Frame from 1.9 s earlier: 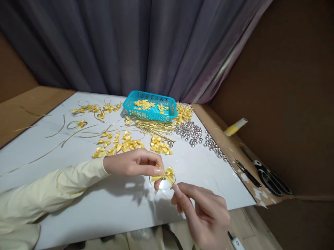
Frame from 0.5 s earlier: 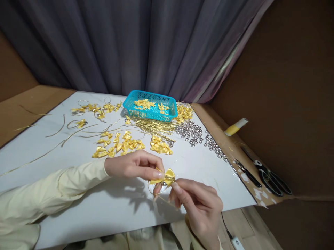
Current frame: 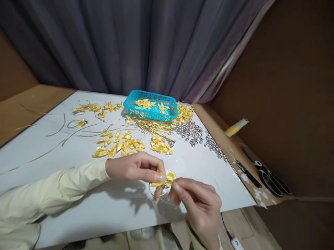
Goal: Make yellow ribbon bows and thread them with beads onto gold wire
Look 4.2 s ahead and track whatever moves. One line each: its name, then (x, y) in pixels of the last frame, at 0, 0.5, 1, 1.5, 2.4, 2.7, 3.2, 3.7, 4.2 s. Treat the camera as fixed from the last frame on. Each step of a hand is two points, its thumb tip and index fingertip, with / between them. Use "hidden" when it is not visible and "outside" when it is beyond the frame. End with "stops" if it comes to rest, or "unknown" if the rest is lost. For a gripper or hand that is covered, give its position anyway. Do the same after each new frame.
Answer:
yellow ribbon bow with bead and gold wire: (166, 181) (167, 181) (166, 179) (166, 179) (166, 181) (165, 178) (165, 178) (165, 174) (165, 174)
left hand: (165, 179)/(160, 189) (165, 177)/(159, 187) (165, 177)/(158, 185) (166, 175)/(157, 184) (165, 180)/(157, 188) (164, 174)/(156, 184) (165, 174)/(157, 184) (163, 172)/(156, 181) (163, 170)/(156, 179)
right hand: (174, 184)/(170, 196) (175, 183)/(170, 195) (174, 182)/(169, 194) (176, 183)/(170, 194) (188, 189)/(174, 191) (184, 185)/(177, 194) (184, 186)/(176, 192) (184, 188)/(176, 193) (181, 188)/(175, 195)

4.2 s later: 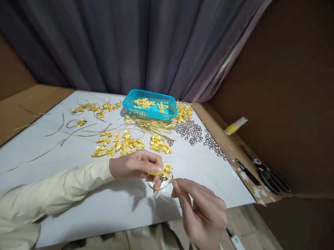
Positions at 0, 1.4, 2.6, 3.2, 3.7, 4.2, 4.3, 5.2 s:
yellow ribbon bow with bead and gold wire: (164, 172) (166, 178) (166, 176) (166, 180) (166, 183) (166, 180) (166, 177) (148, 157)
left hand: (162, 169)/(155, 178) (166, 176)/(158, 185) (165, 173)/(158, 182) (165, 177)/(157, 186) (165, 182)/(157, 190) (167, 179)/(158, 188) (167, 175)/(158, 186) (148, 152)/(144, 159)
right hand: (180, 186)/(174, 193) (176, 184)/(168, 191) (178, 186)/(173, 199) (184, 189)/(177, 205) (191, 196)/(176, 205) (181, 187)/(173, 202) (177, 183)/(170, 191) (180, 161)/(180, 149)

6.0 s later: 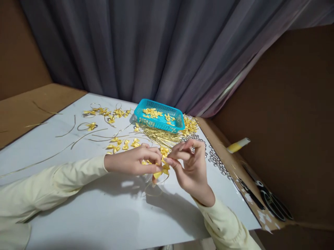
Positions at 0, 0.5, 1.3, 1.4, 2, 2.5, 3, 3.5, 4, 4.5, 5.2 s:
left hand: (162, 168)/(154, 176) (163, 168)/(157, 179) (165, 170)/(160, 179) (165, 167)/(159, 175) (164, 171)/(156, 178) (164, 166)/(157, 174) (166, 163)/(162, 172) (165, 163)/(160, 172) (164, 165)/(161, 175) (165, 163)/(162, 174) (162, 168)/(162, 177)
right hand: (168, 157)/(183, 153) (161, 158)/(172, 166) unknown

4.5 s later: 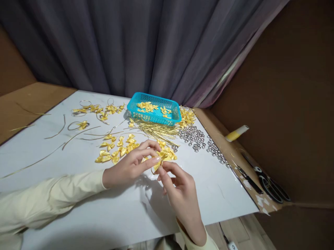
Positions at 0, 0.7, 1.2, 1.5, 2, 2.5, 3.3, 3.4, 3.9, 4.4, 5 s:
yellow ribbon bow with bead and gold wire: (158, 165) (158, 170) (158, 171) (157, 169) (165, 167) (166, 171) (166, 170) (165, 169) (163, 167) (158, 169) (161, 171)
left hand: (159, 157)/(157, 169) (156, 163)/(157, 172) (155, 162)/(157, 171) (155, 161)/(156, 169) (163, 163)/(157, 176) (164, 171)/(159, 176) (168, 168)/(160, 179) (167, 167)/(160, 181) (159, 167)/(162, 175) (155, 161)/(157, 170) (158, 167)/(158, 179)
right hand: (159, 169)/(156, 171) (163, 175)/(155, 180) (169, 186)/(163, 194) (164, 188)/(156, 192) (171, 181)/(166, 183) (179, 179)/(171, 176) (173, 178)/(170, 178) (175, 176)/(171, 177) (165, 174)/(160, 173) (164, 179)/(158, 180) (168, 177)/(161, 178)

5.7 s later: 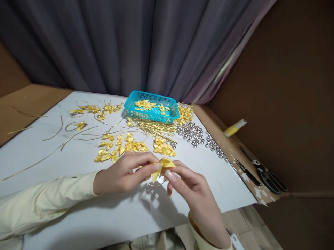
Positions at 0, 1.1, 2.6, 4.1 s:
right hand: (167, 173)/(160, 176) (168, 181)/(166, 182) (170, 176)/(167, 181) (173, 172)/(174, 165)

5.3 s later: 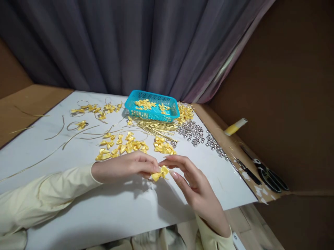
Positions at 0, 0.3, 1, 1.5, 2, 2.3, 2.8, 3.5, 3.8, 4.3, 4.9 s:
yellow ribbon bow with bead and gold wire: (161, 173) (162, 168) (155, 160) (160, 171) (158, 176) (156, 167) (159, 164) (158, 162) (160, 164) (162, 170) (159, 168)
left hand: (165, 170)/(151, 179) (162, 165)/(154, 174) (154, 161)/(146, 163) (160, 169)/(159, 169) (161, 172)/(155, 179) (160, 170)/(158, 173) (158, 163)/(162, 170) (158, 163)/(159, 160) (159, 164)/(159, 162) (162, 169)/(163, 167) (160, 167)/(161, 172)
right hand: (172, 172)/(166, 161) (169, 168)/(167, 156) (158, 174)/(160, 167) (170, 160)/(169, 171) (169, 160)/(167, 168) (170, 159)/(168, 167) (174, 157)/(173, 162) (162, 164)/(164, 166) (165, 164)/(164, 166) (168, 163)/(165, 164) (171, 162)/(169, 163)

